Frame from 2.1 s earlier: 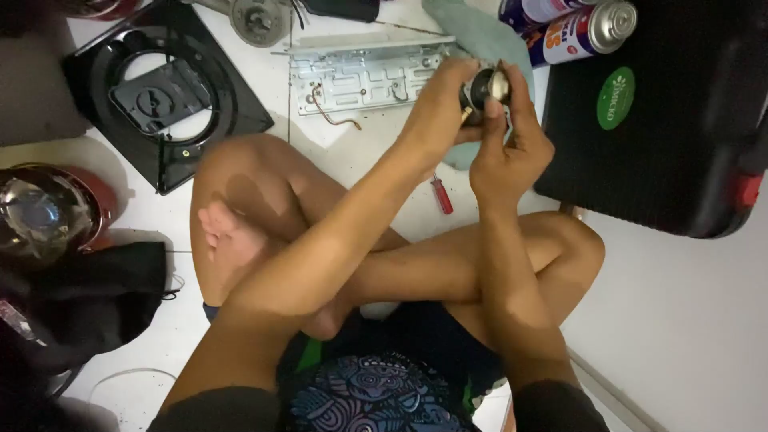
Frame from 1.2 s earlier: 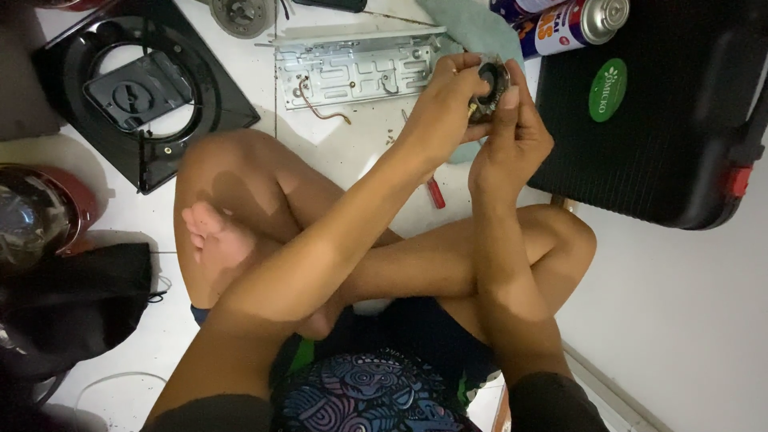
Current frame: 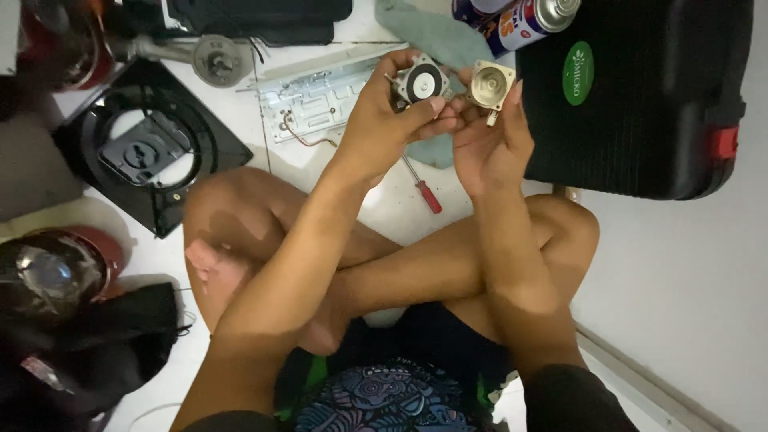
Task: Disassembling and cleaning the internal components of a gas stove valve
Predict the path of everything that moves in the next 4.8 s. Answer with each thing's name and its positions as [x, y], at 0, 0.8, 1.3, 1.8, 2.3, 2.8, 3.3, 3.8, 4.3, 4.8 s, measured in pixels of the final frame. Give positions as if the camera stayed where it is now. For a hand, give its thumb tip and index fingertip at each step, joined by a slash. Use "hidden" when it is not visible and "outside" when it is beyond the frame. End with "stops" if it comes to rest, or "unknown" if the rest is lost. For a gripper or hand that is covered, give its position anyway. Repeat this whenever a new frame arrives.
metal gas valve body with black diaphragm: [421, 84] [394, 60] [392, 64] [382, 57] [355, 49] [345, 51] [379, 62] [406, 91] [348, 53] [352, 60]
small square metal valve cover: [491, 86] [373, 201] [369, 199] [359, 187] [375, 144] [357, 168] stops
left hand: [437, 104]/[423, 57] [410, 84]/[395, 35] [412, 91]/[393, 31] [406, 81]/[385, 31] [380, 62]/[361, 31] [374, 55]/[355, 26] [396, 89]/[387, 39] [420, 125]/[419, 70] [366, 50]/[361, 37] [374, 56]/[372, 42]
right hand: [519, 92]/[488, 70] [376, 205]/[375, 197] [373, 196]/[373, 191] [367, 186]/[372, 184] [391, 149]/[387, 147] [374, 175]/[372, 176] [423, 122]/[423, 107] [431, 120]/[433, 110] [380, 163]/[377, 155] [371, 166]/[362, 161]

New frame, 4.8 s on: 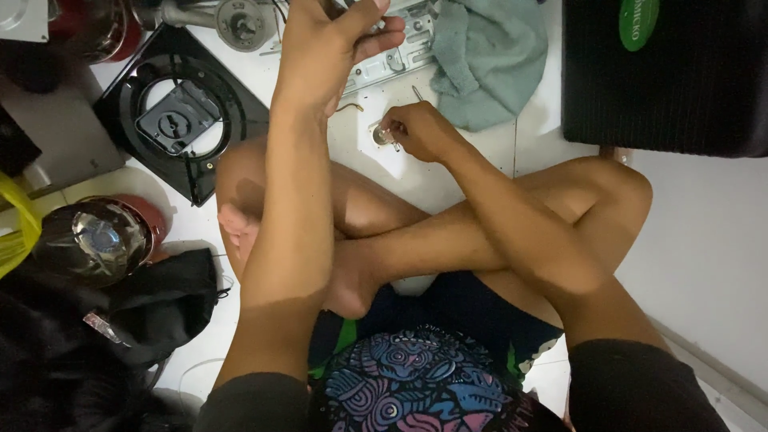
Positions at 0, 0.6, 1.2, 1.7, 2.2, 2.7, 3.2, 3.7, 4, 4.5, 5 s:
right hand: [397, 136]/[388, 132] [398, 128]/[393, 118] [416, 123]/[412, 119] [421, 114]/[417, 107] [397, 136]/[389, 129] [395, 133]/[393, 127] [393, 151]/[381, 120] [414, 123]/[402, 103] [414, 121]/[409, 114] [410, 117]/[408, 119] [410, 114]/[408, 115]

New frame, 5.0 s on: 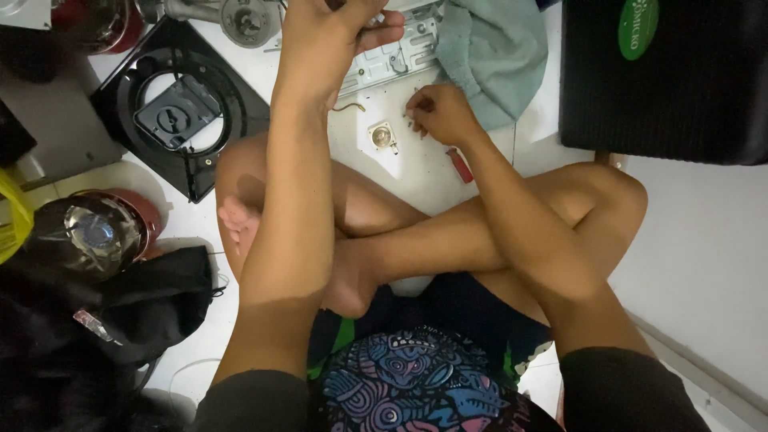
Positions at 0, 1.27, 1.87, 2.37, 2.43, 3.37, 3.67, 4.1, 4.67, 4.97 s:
metal gas valve body with black diaphragm: [358, 7] hidden [375, 39] [382, 49] stops
right hand: [413, 113]/[411, 114] [391, 129]/[386, 126] [390, 129]/[385, 129] [394, 128]/[383, 128] [394, 125]/[387, 123] [413, 130]/[414, 131] [416, 127]/[415, 127] [410, 127]/[410, 132] [393, 134]/[389, 133] [398, 122]/[389, 116]

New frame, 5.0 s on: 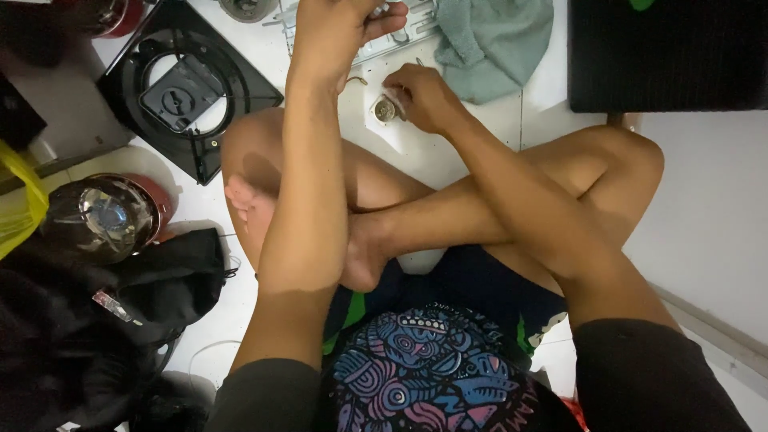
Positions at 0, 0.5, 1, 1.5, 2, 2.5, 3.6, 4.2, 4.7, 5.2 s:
metal gas valve body with black diaphragm: [378, 8] [373, 10] [371, 9] [370, 11] [365, 8] outside outside outside outside outside
tiny metal screw: hidden hidden [399, 75] [383, 108] hidden hidden hidden hidden hidden hidden
right hand: [399, 91]/[389, 86] [407, 75]/[405, 72] [410, 81]/[403, 77] [388, 108]/[383, 108] [389, 92]/[387, 88] [455, 9]/outside [433, 13]/outside [433, 8]/outside [436, 8]/outside [434, 7]/outside

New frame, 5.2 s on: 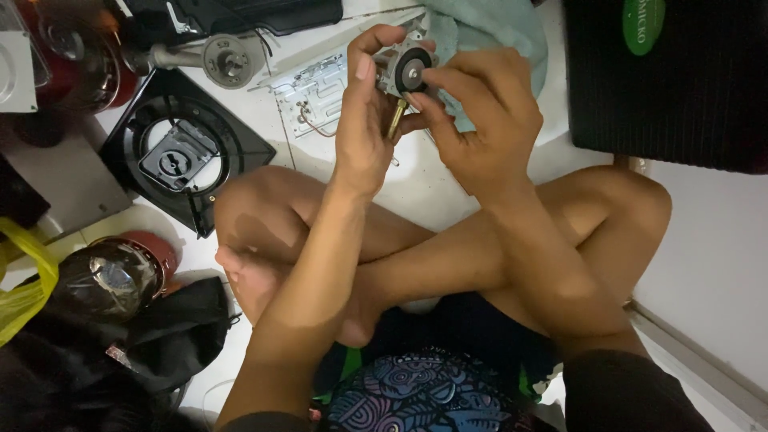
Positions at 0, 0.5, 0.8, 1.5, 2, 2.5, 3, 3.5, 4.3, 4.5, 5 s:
metal gas valve body with black diaphragm: [409, 72] [412, 77] [409, 77] [412, 78] [415, 80] [418, 83] [419, 85] [416, 80] [410, 77] [405, 75] [401, 81]
left hand: [362, 64]/[395, 32] [369, 70]/[399, 38] [368, 68]/[398, 37] [371, 67]/[401, 36] [375, 68]/[409, 38] [380, 67]/[417, 42] [382, 70]/[419, 43] [375, 62]/[411, 38] [369, 60]/[409, 39] [359, 54]/[403, 37] [363, 49]/[405, 45]
right hand: [411, 94]/[424, 76] [419, 90]/[422, 80] [422, 92]/[426, 73] [415, 102]/[426, 86] [411, 99]/[428, 61] [414, 101]/[432, 68] [410, 100]/[436, 73] [415, 96]/[436, 72] [424, 88]/[432, 74] [415, 93]/[429, 72] [414, 94]/[420, 85]

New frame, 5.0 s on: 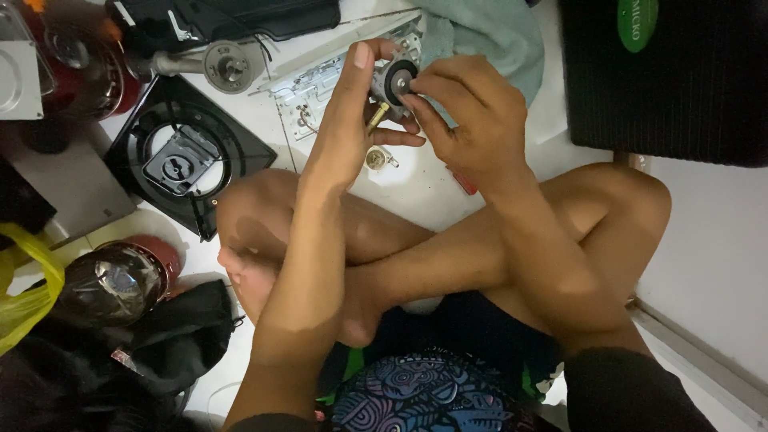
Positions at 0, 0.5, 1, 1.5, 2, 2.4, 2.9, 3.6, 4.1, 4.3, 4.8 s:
left hand: [355, 52]/[400, 47] [352, 51]/[397, 47] [351, 50]/[398, 49] [387, 73]/[403, 43] [387, 64]/[406, 45] [385, 63]/[405, 48] [389, 62]/[403, 53] [361, 58]/[397, 55] [378, 61]/[400, 54] stops
right hand: [409, 95]/[414, 87] [408, 96]/[409, 91] [408, 95]/[408, 87] [418, 87]/[417, 76] [422, 87]/[419, 78] [423, 88]/[420, 79] [426, 85]/[425, 75] [422, 98]/[423, 88] [416, 101]/[415, 89] stops

